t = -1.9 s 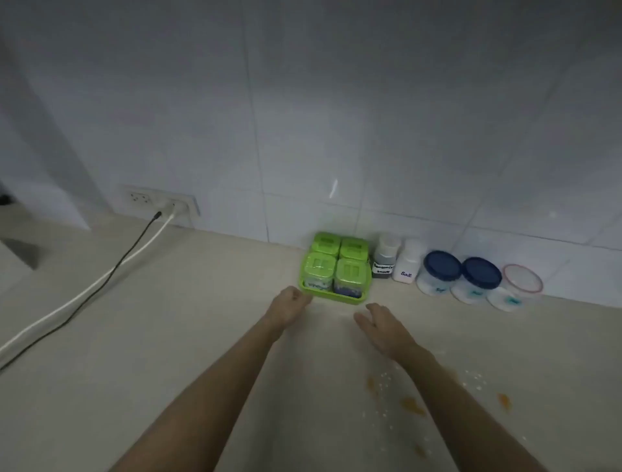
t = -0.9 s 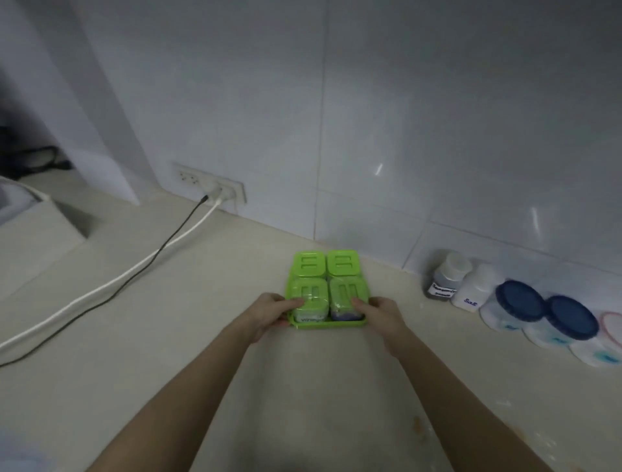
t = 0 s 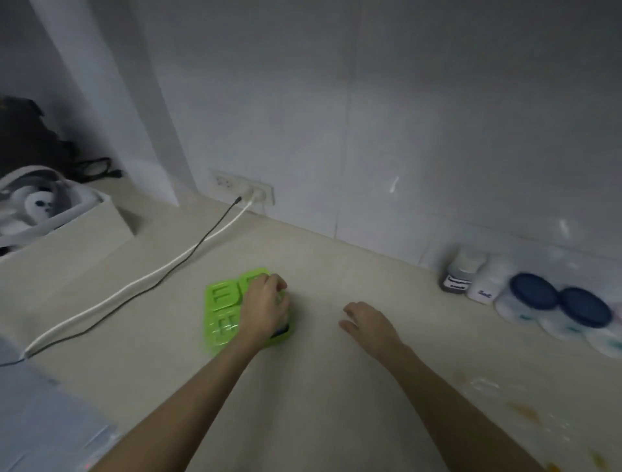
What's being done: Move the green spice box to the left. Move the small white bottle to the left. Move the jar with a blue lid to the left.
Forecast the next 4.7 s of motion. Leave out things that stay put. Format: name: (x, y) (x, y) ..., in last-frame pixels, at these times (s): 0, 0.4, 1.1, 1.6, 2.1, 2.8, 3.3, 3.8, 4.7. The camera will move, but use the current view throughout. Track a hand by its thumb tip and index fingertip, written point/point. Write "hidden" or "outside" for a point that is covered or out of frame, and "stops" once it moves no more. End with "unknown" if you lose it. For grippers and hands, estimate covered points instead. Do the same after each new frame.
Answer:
small white-capped bottle with dark contents: (462, 271) (462, 271) (477, 272) (361, 263) (301, 273) (297, 267) stops
small white salt bottle: (491, 279) (491, 279) (503, 280) (399, 264) (325, 269) (324, 262) stops
jar with a blue lid: (528, 297) (528, 297) (528, 297) (528, 297) (528, 297) (528, 297) (536, 302) (517, 309) (318, 300)
jar with a blue lid: (578, 312) (578, 312) (578, 312) (578, 312) (578, 312) (578, 312) (596, 318) (567, 322) (353, 297)
left hand: (285, 298)/(282, 292) (447, 293)/(446, 275) (471, 276)/(479, 254) (357, 261)/(365, 240) (297, 272)/(304, 247) (407, 275)/(406, 253) (557, 323)/(552, 281) (549, 327)/(542, 287) (332, 315)/(320, 281)
right hand: (341, 321)/(346, 310) (517, 313)/(521, 301) (509, 279)/(509, 256) (404, 263)/(404, 240) (328, 267)/(321, 245) (504, 318)/(510, 289) (616, 341)/outside (579, 335)/(584, 303) (352, 311)/(361, 276)

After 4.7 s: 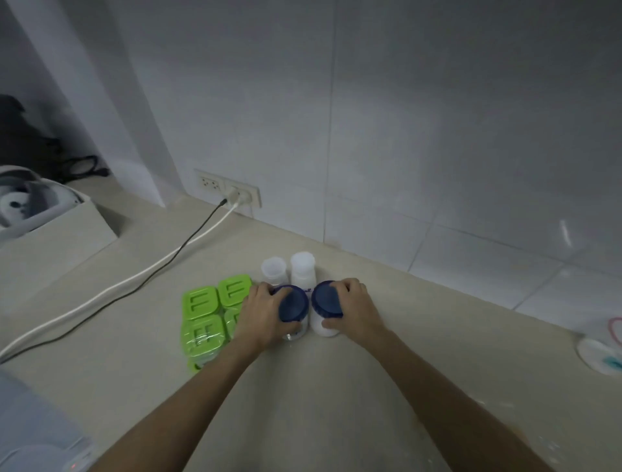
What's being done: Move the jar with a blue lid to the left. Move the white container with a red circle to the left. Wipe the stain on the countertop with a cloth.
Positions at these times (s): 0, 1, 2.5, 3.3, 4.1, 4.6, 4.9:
white container with a red-rimmed lid: (606, 348) (606, 348) (388, 344) (315, 337) stops
left hand: (301, 327)/(292, 291) (449, 385)/(445, 371) (346, 386)/(342, 368) (334, 461)/(335, 424) outside/(396, 448) outside/(398, 451) outside/(399, 451)
right hand: (324, 322)/(334, 285) (504, 398)/(514, 384) (384, 373)/(395, 333) (383, 471)/(402, 430) outside outside outside

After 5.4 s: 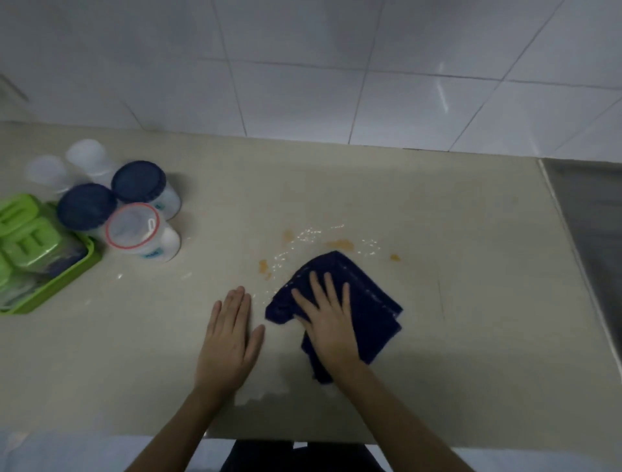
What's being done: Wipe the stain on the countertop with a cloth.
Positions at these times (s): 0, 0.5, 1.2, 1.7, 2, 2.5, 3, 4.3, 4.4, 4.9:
dark blue cloth: (335, 311) (311, 303) (269, 274) (331, 247) (321, 274) (377, 291) (374, 243) (381, 330) (396, 338) (513, 364)
left hand: (262, 326)/(248, 294) (227, 304)/(221, 273) (218, 304)/(218, 274) (221, 303)/(217, 272) (235, 306)/(231, 274) (315, 317)/(306, 283) (317, 317)/(308, 284) (314, 321)/(306, 292) (333, 332)/(329, 302) (383, 338)/(376, 308)
right hand: (303, 315)/(299, 294) (298, 321)/(305, 275) (259, 286)/(261, 249) (315, 249)/(329, 225) (317, 281)/(312, 249) (356, 301)/(360, 265) (350, 249)/(347, 220) (365, 344)/(359, 305) (379, 350)/(374, 311) (490, 365)/(504, 333)

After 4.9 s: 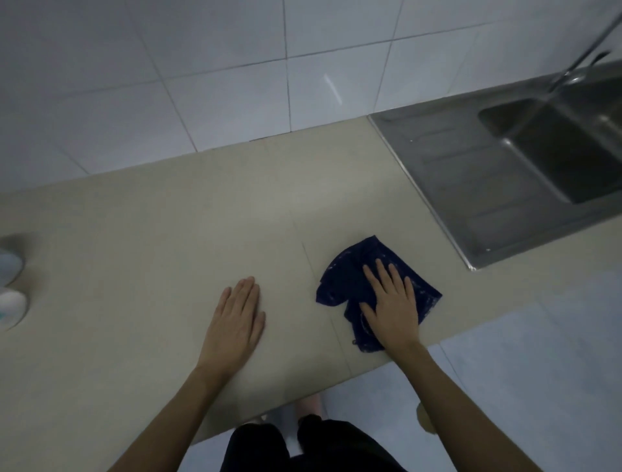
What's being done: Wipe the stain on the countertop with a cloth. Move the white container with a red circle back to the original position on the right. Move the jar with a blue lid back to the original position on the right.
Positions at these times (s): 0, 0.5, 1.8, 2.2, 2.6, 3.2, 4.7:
white container with a red-rimmed lid: outside outside outside outside (131, 240) (270, 156) (298, 134)
dark blue cloth: (377, 290) (378, 295) (354, 269) stops
left hand: (260, 313)/(253, 289) (263, 316)/(255, 291) outside outside (56, 314)/(49, 296) (206, 234)/(202, 221) outside
right hand: (361, 299)/(368, 268) (345, 303)/(337, 277) outside outside (106, 265)/(105, 235) (251, 163)/(253, 139) (7, 263)/outside

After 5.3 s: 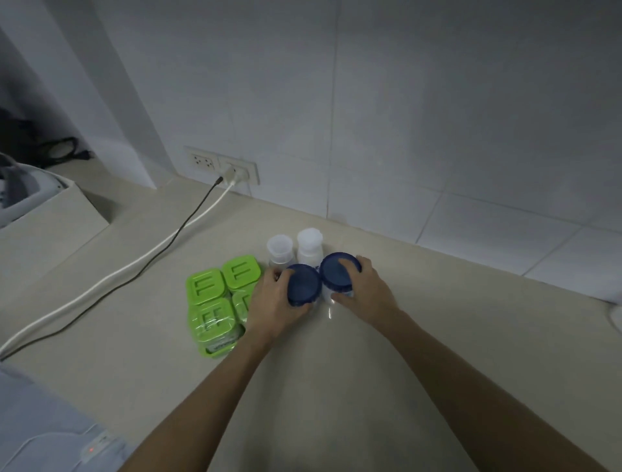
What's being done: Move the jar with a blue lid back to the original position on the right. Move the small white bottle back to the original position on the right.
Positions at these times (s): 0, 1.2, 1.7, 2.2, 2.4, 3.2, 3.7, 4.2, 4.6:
small white-capped bottle with dark contents: (281, 251) (281, 251) (281, 251) (281, 251) (281, 251) (288, 254) (370, 269) (464, 265) (477, 261)
small white salt bottle: (310, 246) (310, 246) (310, 246) (310, 246) (310, 246) (308, 255) (429, 260) (513, 264) (518, 265)
jar with a blue lid: (302, 287) (541, 302) (547, 282) (553, 284) stops
jar with a blue lid: (339, 274) (601, 314) (593, 296) (609, 300) stops
left hand: (314, 306)/(295, 274) (571, 323)/(554, 286) (578, 301)/(561, 266) (484, 293)/(476, 281) (422, 280)/(415, 272) (287, 258)/(285, 232) (381, 264)/(380, 239) (484, 254)/(488, 232) (493, 251)/(501, 230)
right hand: (334, 293)/(343, 258) (620, 348)/outside (608, 330)/outside (578, 350)/(580, 333) (491, 321)/(487, 311) (310, 250)/(299, 233) (433, 256)/(434, 232) (519, 260)/(530, 236) (527, 258)/(539, 238)

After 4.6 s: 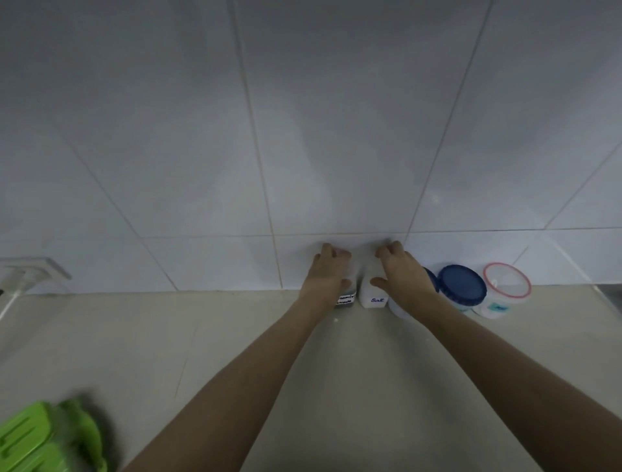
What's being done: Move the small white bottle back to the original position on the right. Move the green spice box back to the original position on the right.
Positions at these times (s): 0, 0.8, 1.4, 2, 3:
green spice box: (44, 443) (44, 443) (81, 439) (241, 362) (296, 306)
left hand: (344, 281)/(346, 256) (193, 459)/(192, 447) outside (169, 420)/(160, 414) (275, 345)/(274, 306)
right hand: (375, 279)/(380, 253) (256, 430)/(261, 412) outside/(87, 452) (245, 394)/(259, 391) (327, 345)/(316, 324)

